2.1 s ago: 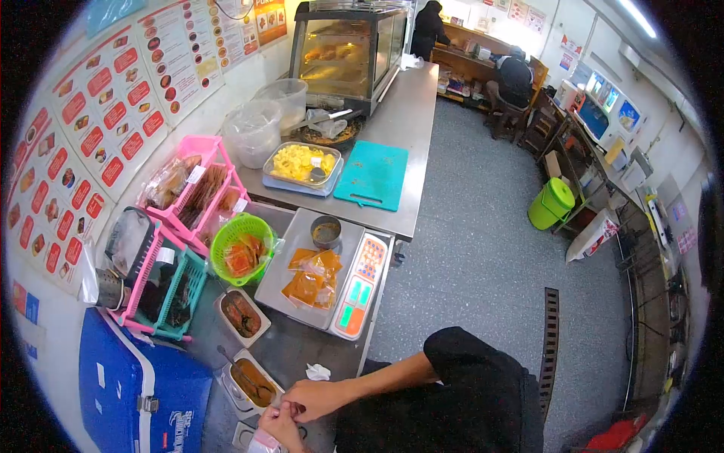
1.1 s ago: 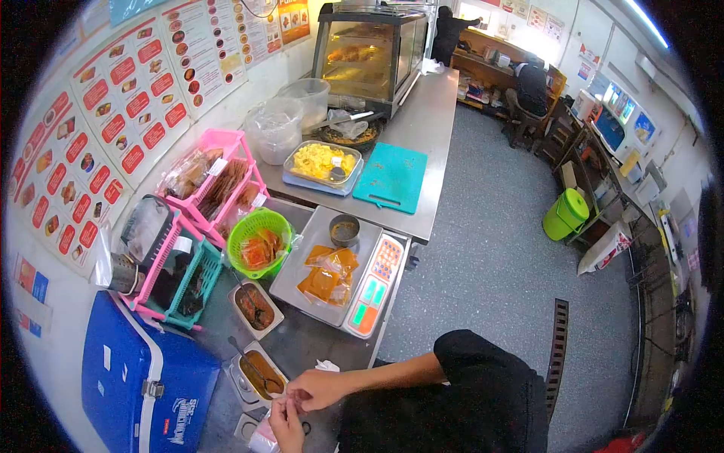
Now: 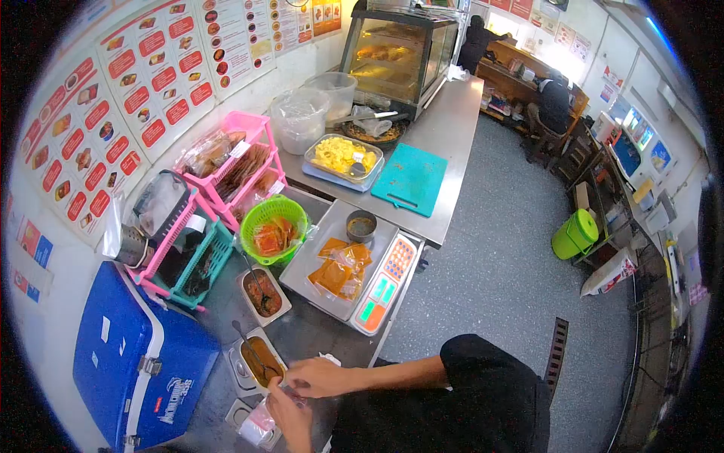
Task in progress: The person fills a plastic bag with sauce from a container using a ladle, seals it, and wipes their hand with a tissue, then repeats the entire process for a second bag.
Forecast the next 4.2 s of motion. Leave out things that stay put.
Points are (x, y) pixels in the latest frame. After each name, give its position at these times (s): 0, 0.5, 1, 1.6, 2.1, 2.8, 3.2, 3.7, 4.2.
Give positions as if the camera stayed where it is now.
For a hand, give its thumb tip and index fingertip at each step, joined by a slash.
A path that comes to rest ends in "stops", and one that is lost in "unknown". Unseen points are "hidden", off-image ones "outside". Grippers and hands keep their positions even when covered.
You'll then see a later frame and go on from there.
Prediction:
dark long-handled ladle: (252, 350) (252, 350) (257, 355) (262, 344) (277, 362) (257, 343) (268, 345) (245, 332) (239, 330)
small clear zip bag: (287, 388) (283, 384) (267, 430) (260, 429) (261, 430) (234, 417) (226, 408) (236, 371) (237, 357)
left hand: (307, 400)/(278, 381) (308, 402)/(294, 386) (275, 419)/(261, 419) (263, 417)/(252, 420) (263, 417)/(251, 419) (239, 404)/(227, 406) (234, 396)/(220, 396) (243, 367)/(232, 364) (245, 349)/(228, 342)
right hand: (298, 397)/(299, 390) (305, 401)/(286, 396) (243, 338)/(235, 328) (266, 335)/(270, 332) (284, 346)/(288, 344) (275, 333)/(278, 332) (286, 337)/(289, 335) (268, 321)/(271, 320) (263, 320)/(265, 317)

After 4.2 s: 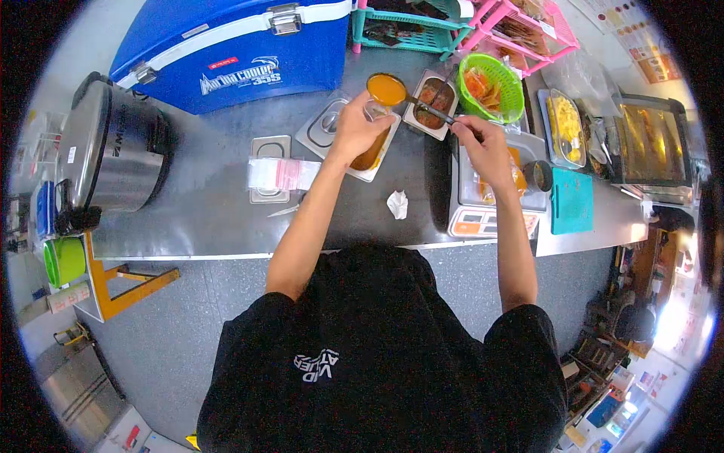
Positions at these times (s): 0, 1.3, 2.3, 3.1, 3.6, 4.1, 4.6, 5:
dark long-handled ladle: (414, 102) (419, 84) (414, 88) (411, 84) (404, 120) (400, 121) (395, 122) (391, 123)
small clear zip bag: (374, 113) (387, 97) (380, 97) (370, 113) (330, 125) (363, 141) (400, 127) (392, 143)
left hand: (393, 118)/(386, 96) (405, 106)/(400, 78) (398, 107)/(390, 92) (387, 116)/(381, 101) (348, 118)/(345, 100) (385, 140)/(399, 93) (388, 98)/(398, 105) (417, 141)/(416, 134)
right hand: (456, 127)/(454, 127) (463, 113)/(464, 105) (466, 112)/(465, 99) (454, 114)/(453, 104) (440, 133)/(441, 131) (401, 123)/(394, 124) (436, 107)/(432, 106) (428, 140)/(429, 136)

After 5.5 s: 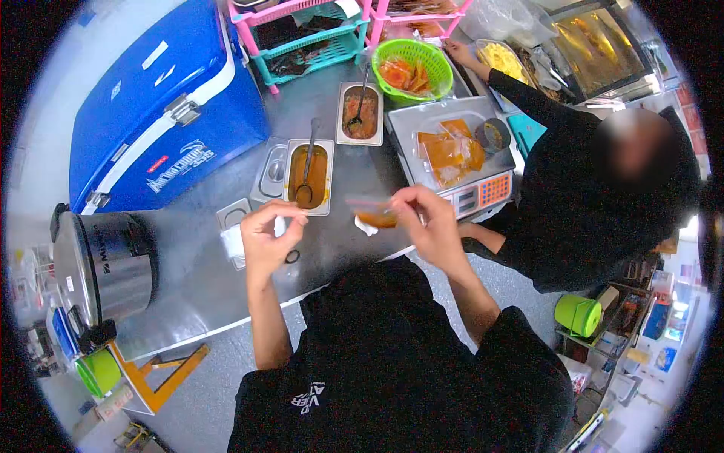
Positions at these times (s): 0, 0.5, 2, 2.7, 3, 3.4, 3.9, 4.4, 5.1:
small clear zip bag: (374, 213) (458, 156) (458, 153) (458, 153) (458, 153) (458, 153) (458, 153) (458, 153) hidden
small clear zip bag: hidden (257, 234) (298, 253) (323, 242) (326, 246) (326, 236) (332, 241) (328, 235) (326, 245)
left hand: (302, 219)/(300, 214) (277, 240)/(271, 234) (280, 243)/(273, 237) (321, 237)/(313, 249) (340, 244)/(323, 254) (332, 235)/(330, 238) (343, 237)/(335, 242) (341, 239)/(337, 242) (340, 245)/(330, 213)
right hand: (395, 207)/(395, 203) (461, 160)/(459, 154) (308, 265)/(304, 261) (336, 260)/(344, 238) (339, 262)/(344, 246) (346, 244)/(346, 233) (352, 252)/(345, 245) (347, 251)/(351, 250) (333, 243)/(339, 245)

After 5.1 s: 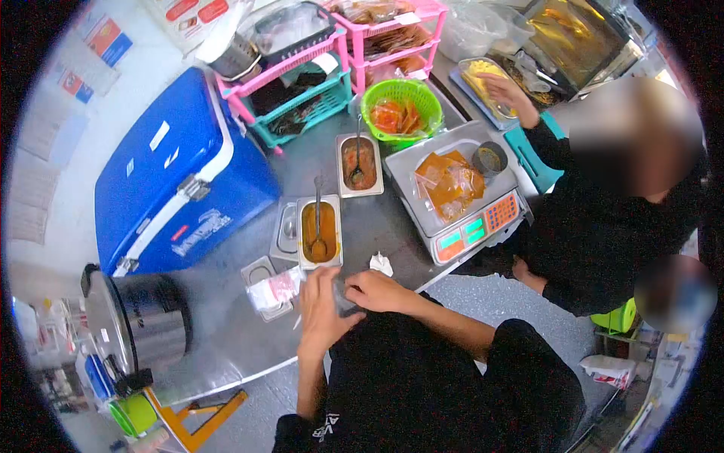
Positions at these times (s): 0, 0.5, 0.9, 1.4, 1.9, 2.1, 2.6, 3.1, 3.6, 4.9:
dark long-handled ladle: (318, 219) (318, 219) (318, 219) (324, 231) (330, 210) (329, 227) (335, 240) (339, 232) (329, 212) (330, 231)
small clear zip bag: (342, 294) (346, 293) (325, 288) (286, 306) (287, 300) (288, 304) (289, 304) (286, 305) (282, 307) (294, 300)
left hand: (350, 296)/(336, 268) (348, 308)/(342, 283) (334, 295)/(324, 283) (300, 298)/(291, 297) (302, 294)/(290, 289) (301, 296)/(291, 293) (300, 296)/(292, 294) (298, 295)/(290, 294) (294, 297)/(284, 298) (306, 295)/(295, 291)
right hand: (345, 293)/(352, 293) (348, 315)/(341, 304) (334, 302)/(329, 295) (326, 216)/(329, 206) (341, 205)/(346, 204) (335, 226)/(341, 225) (351, 230)/(354, 227) (361, 226)/(363, 221) (348, 210)/(351, 207) (338, 232)/(343, 231)

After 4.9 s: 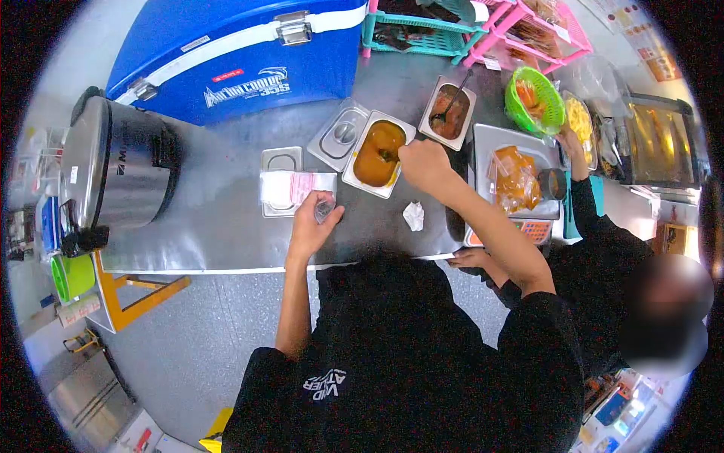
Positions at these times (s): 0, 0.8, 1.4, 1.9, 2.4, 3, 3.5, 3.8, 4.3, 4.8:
dark long-handled ladle: (395, 157) (393, 179) (407, 151) (411, 147) (406, 156) (407, 152) (410, 153) (425, 130) (431, 124) (434, 119)
small clear zip bag: (324, 210) (311, 202) (314, 179) (308, 170) (335, 151) (337, 150) (340, 140) (359, 125) (394, 129) (396, 126)
left hand: (341, 209)/(329, 199) (329, 197)/(319, 192) (334, 172)/(321, 163) (333, 163)/(317, 153) (349, 151)/(340, 139) (347, 151)/(341, 139) (346, 148)/(343, 137) (368, 136)/(366, 127) (411, 135)/(403, 115) (414, 129)/(407, 107)
right hand: (408, 163)/(412, 164) (423, 191)/(420, 188) (440, 172)/(438, 170) (445, 173)/(444, 168) (437, 177)/(438, 174) (438, 174)/(438, 172) (442, 175)/(443, 172) (464, 158)/(463, 156) (471, 155)/(471, 151) (474, 151)/(475, 146)

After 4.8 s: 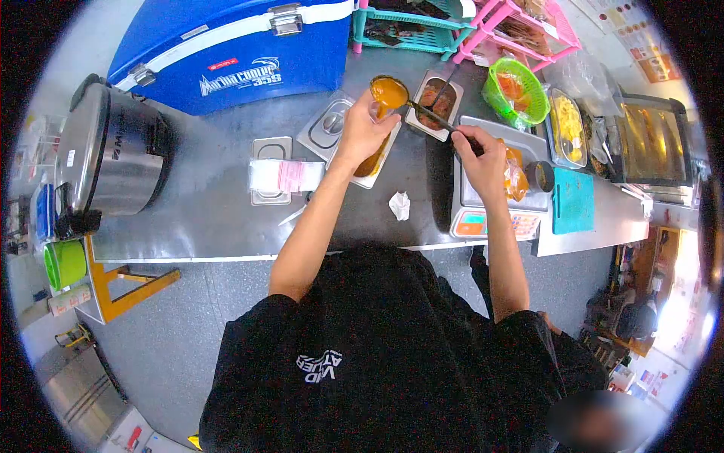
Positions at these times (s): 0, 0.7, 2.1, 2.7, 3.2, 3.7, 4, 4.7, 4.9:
dark long-handled ladle: (417, 106) (413, 105) (409, 98) (379, 128) stops
small clear zip bag: (380, 112) (378, 112) (359, 119) (348, 151) (399, 132) (417, 170) (419, 206) (507, 170) (507, 170)
left hand: (397, 116)/(391, 94) (401, 116)/(391, 92) (374, 121)/(366, 109) (366, 146)/(377, 109) (402, 112)/(414, 114) (427, 164)/(429, 158) (403, 194)/(402, 190) (306, 187)/(299, 175) (307, 184)/(301, 169)
right hand: (455, 136)/(458, 132) (457, 131)/(460, 125) (450, 128)/(451, 123) (394, 127)/(391, 118) (440, 111)/(440, 110) (447, 166)/(448, 161) (453, 210)/(454, 209) (448, 205)/(448, 202) (424, 214)/(424, 210)

